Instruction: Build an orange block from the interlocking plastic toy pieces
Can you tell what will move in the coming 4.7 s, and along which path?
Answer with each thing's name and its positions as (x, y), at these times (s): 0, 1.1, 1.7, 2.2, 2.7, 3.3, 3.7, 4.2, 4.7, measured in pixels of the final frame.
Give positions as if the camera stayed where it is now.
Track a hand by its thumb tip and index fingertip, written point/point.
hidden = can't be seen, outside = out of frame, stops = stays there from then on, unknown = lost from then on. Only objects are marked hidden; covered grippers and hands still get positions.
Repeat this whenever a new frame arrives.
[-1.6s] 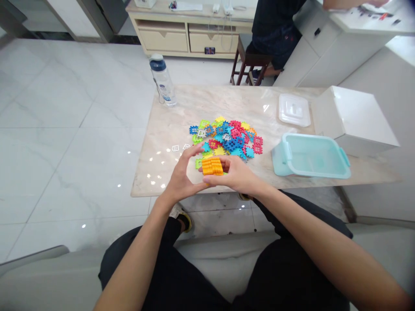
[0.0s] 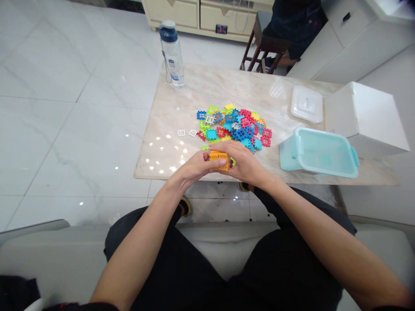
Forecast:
stack of orange interlocking tiles: (219, 161) (219, 162) (219, 164) (223, 159) (215, 152) (217, 145) (219, 149) (219, 151) (213, 143)
left hand: (229, 163)/(228, 160) (227, 161)/(227, 162) (230, 166)/(228, 163) (232, 163)/(227, 159) (224, 158)/(221, 149) (217, 153)/(213, 140) (224, 162)/(213, 141) (223, 164)/(214, 144) (219, 149)/(215, 142)
right hand: (213, 168)/(207, 152) (212, 170)/(209, 153) (210, 172)/(206, 156) (216, 163)/(211, 151) (217, 155)/(208, 141) (225, 156)/(222, 138) (210, 162)/(217, 133) (207, 162)/(215, 132) (216, 163)/(216, 130)

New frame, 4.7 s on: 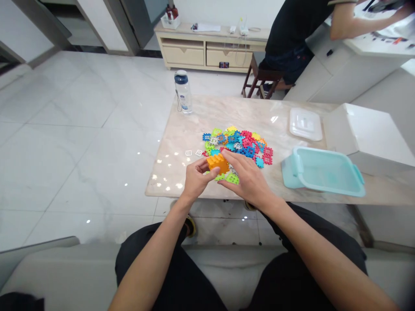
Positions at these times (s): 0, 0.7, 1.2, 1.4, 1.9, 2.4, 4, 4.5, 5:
stack of orange interlocking tiles: (218, 163) (220, 171) (215, 160) (215, 161) (210, 161) (212, 162) (228, 192) (227, 192) (225, 186)
left hand: (223, 169)/(220, 162) (227, 175)/(225, 170) (217, 167)/(210, 156) (217, 169)/(209, 157) (213, 171)/(202, 157) (215, 172)/(206, 162) (232, 204)/(230, 192) (229, 201)/(229, 190) (230, 191)/(226, 184)
right hand: (221, 182)/(220, 153) (220, 180)/(214, 163) (205, 168)/(213, 153) (203, 166)/(212, 152) (198, 166)/(205, 149) (214, 172)/(210, 161) (222, 201)/(225, 204) (224, 199)/(227, 202) (235, 184)/(241, 183)

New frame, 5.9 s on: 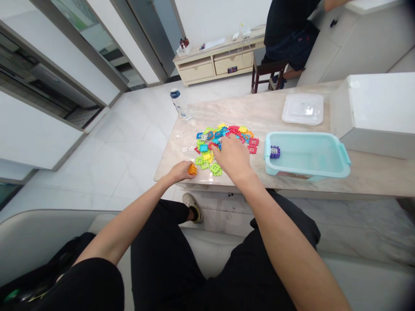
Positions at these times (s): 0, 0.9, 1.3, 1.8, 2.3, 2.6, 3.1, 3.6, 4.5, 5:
left hand: (193, 176)/(193, 168) (196, 175)/(196, 161) (196, 176)/(195, 168) (197, 176)/(193, 169) (157, 194)/(158, 191) (149, 201)/(153, 200) (155, 199)/(159, 197) (160, 197)/(162, 195) (165, 196)/(167, 195) (166, 195)/(169, 194)
right hand: (216, 145)/(221, 146) (225, 140)/(229, 139) (225, 141)/(229, 139) (226, 143)/(231, 142) (222, 161)/(227, 161) (205, 175)/(208, 171) (213, 140)/(214, 133) (213, 143)/(216, 136) (217, 144)/(221, 139) (218, 143)/(218, 136)

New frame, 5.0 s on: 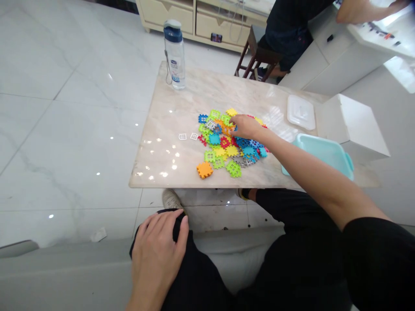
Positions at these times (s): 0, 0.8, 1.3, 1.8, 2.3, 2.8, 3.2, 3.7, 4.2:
orange tile with white window: (228, 130) (226, 131) (225, 124) (238, 182) (264, 233) (256, 247) (258, 252) (272, 264) outside
left hand: (185, 219)/(183, 213) (185, 220)/(183, 214) (183, 219)/(180, 214) (218, 250)/(204, 223) (284, 239)/(267, 224) (266, 253)/(255, 232) (268, 269)/(255, 234) (279, 275)/(277, 249) outside
right hand: (230, 133)/(229, 124) (224, 136)/(225, 127) (223, 129)/(226, 122) (235, 197)/(234, 175) (273, 253)/(276, 232) (283, 282)/(275, 237) (290, 303)/(247, 244) (297, 293)/(251, 264) outside

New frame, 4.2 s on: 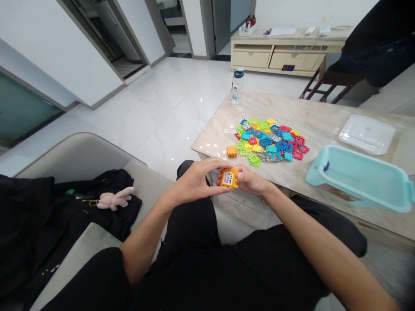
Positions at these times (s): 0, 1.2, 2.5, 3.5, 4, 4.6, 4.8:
orange tile with white window: (228, 178) (227, 163) (225, 161) (246, 142) (230, 144) stops
left hand: (231, 190)/(236, 169) (222, 166)/(220, 156) (221, 165)/(219, 161) (226, 121)/(226, 128) (223, 120)/(224, 122) (220, 117)/(222, 118) (220, 116)/(222, 118)
right hand: (236, 178)/(219, 179) (229, 163)/(227, 163) (226, 168)/(227, 156) (243, 151)/(242, 142) (231, 151)/(229, 145) (231, 154)/(230, 148) (231, 155)/(231, 148)

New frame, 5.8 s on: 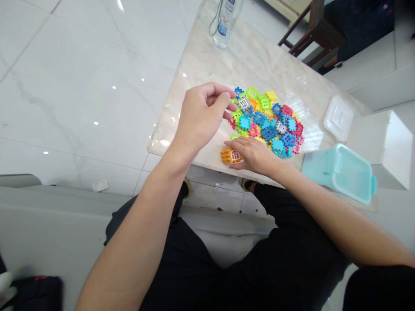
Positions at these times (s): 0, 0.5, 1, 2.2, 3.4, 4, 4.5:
solid orange flat tile: (254, 105) (254, 105) (254, 105) (253, 108) (281, 128) (262, 138) (234, 156)
left hand: (229, 98)/(235, 100) (232, 99)/(232, 101) (261, 120)/(255, 121) (269, 127)/(267, 127) (286, 133)/(267, 131) (251, 112)/(242, 116) (212, 83)/(211, 82)
right hand: (230, 166)/(225, 146) (243, 160)/(238, 137) (261, 116)/(258, 109) (253, 111)/(251, 110) (282, 146)/(286, 127) (257, 149)/(255, 133) (235, 165)/(231, 152)

